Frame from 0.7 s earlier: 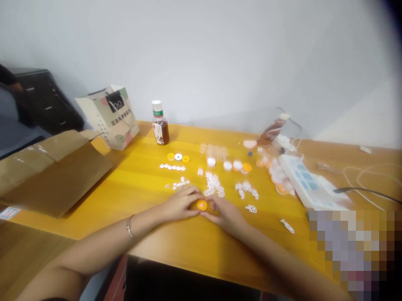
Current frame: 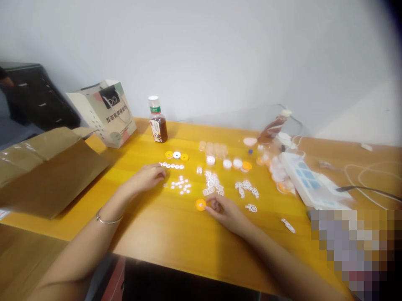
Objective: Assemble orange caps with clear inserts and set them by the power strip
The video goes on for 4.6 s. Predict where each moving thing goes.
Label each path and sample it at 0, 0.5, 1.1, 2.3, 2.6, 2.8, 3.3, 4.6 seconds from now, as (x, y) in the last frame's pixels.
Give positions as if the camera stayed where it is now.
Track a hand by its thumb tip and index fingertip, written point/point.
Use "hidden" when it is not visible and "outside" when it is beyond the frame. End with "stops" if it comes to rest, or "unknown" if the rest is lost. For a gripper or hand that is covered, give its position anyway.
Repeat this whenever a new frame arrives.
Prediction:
left hand: (164, 177)/(166, 179) (167, 183)/(167, 184) (200, 199)/(198, 200) (199, 204)/(200, 204) (201, 205)/(200, 205) (201, 205)/(202, 204) (201, 205)/(201, 204) (194, 213)/(204, 202)

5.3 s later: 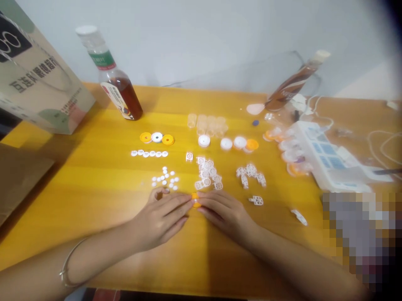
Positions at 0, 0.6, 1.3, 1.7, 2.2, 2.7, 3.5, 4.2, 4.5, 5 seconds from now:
tiny white plug: hidden hidden hidden hidden hidden (166, 181) (194, 198) stops
left hand: (183, 217)/(196, 204) (183, 217)/(197, 203) (184, 218)/(196, 203) (182, 219)/(195, 208) (161, 184)/(167, 180) (165, 185)/(169, 183) (193, 193)/(193, 196) (194, 193)/(192, 192) (193, 191)/(192, 192) (168, 194)/(169, 192)

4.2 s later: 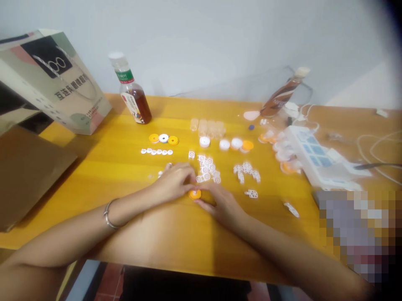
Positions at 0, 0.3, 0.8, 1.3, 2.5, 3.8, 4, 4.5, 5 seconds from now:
tiny white plug: hidden hidden hidden (173, 182) (194, 190) stops
left hand: (195, 185)/(193, 184) (195, 183)/(194, 184) (173, 184)/(173, 184) (173, 185)/(174, 185) (189, 200)/(193, 198) (193, 194)/(196, 190) stops

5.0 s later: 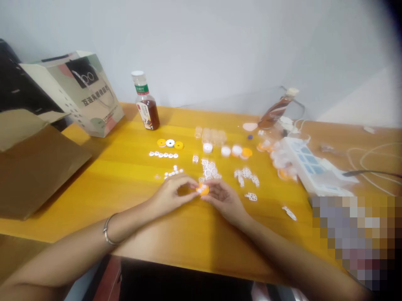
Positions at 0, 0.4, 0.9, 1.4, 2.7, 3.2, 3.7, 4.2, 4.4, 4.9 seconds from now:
orange round cap: (203, 190) (202, 192) (205, 190) (202, 190) (204, 188) (207, 185) (208, 186) (209, 184) (209, 184) (208, 187)
white round cap: (208, 147) (208, 147) (208, 147) (208, 147) (208, 147) (208, 147) (208, 146) (196, 174) (197, 179) (199, 183)
left hand: (198, 193)/(199, 188) (201, 193)/(198, 192) (200, 192)/(202, 191) (201, 192)/(197, 187) (201, 189)/(202, 184) (204, 157)/(206, 153) (206, 147)/(206, 147) (190, 175)/(196, 166) (194, 179)/(200, 170) (198, 189)/(201, 178)
right hand: (203, 197)/(205, 186) (202, 198)/(203, 190) (203, 196)/(207, 187) (203, 197)/(206, 188) (205, 197)/(206, 183) (208, 193)/(208, 180) (208, 193)/(208, 179) (208, 191)/(207, 177) (209, 191)/(209, 178) (207, 194)/(208, 182)

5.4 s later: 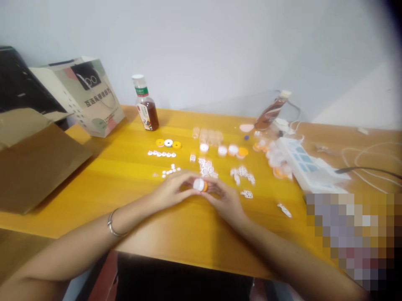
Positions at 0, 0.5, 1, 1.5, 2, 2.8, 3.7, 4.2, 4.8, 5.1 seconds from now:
white round cap: (199, 185) (198, 186) (199, 189) (197, 189) (192, 188) (194, 194) stops
white plastic lattice insert: (247, 194) (247, 194) (247, 194) (247, 194) (242, 187) (234, 174) (203, 177) (204, 178) (200, 176) (199, 177)
left hand: (200, 192)/(203, 180) (198, 193)/(203, 180) (199, 195)/(202, 185) (198, 198)/(205, 186) (192, 193)/(198, 186) (197, 202)/(201, 192) (196, 180)/(200, 180) (189, 182)/(191, 182) (196, 176)/(197, 175) (196, 174)/(198, 173)
right hand: (202, 192)/(201, 180) (201, 194)/(200, 181) (199, 196)/(200, 187) (200, 197)/(200, 186) (225, 173)/(226, 176) (234, 176)/(236, 176) (205, 177)/(209, 171) (205, 179)/(209, 176) (201, 182)/(204, 181) (200, 183)/(202, 181)

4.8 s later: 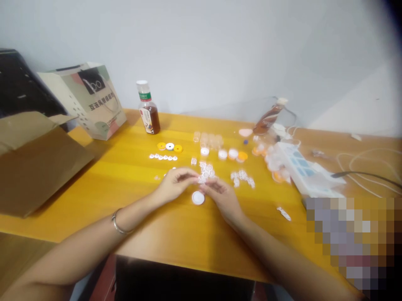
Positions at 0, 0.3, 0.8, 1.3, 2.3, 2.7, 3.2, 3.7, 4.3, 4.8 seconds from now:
white plastic lattice insert: (202, 180) (201, 181) (202, 179) (202, 180) (203, 178) (203, 178) (201, 179) (245, 166) (265, 176) (219, 163)
left hand: (198, 179)/(199, 179) (198, 177)/(200, 176) (199, 178)/(203, 175) (198, 178)/(203, 176) (200, 177)/(201, 174) (201, 179)/(201, 176) (200, 178)/(201, 175) (194, 175)/(200, 173) (189, 169)/(196, 164) (197, 165)/(198, 167)
right hand: (203, 186)/(205, 185) (201, 186)/(204, 185) (204, 183)/(205, 184) (203, 185)/(204, 185) (206, 182)/(204, 183) (205, 183)/(204, 186) (206, 182)/(204, 184) (242, 168)/(244, 165) (262, 177)/(261, 179) (219, 166)/(218, 166)

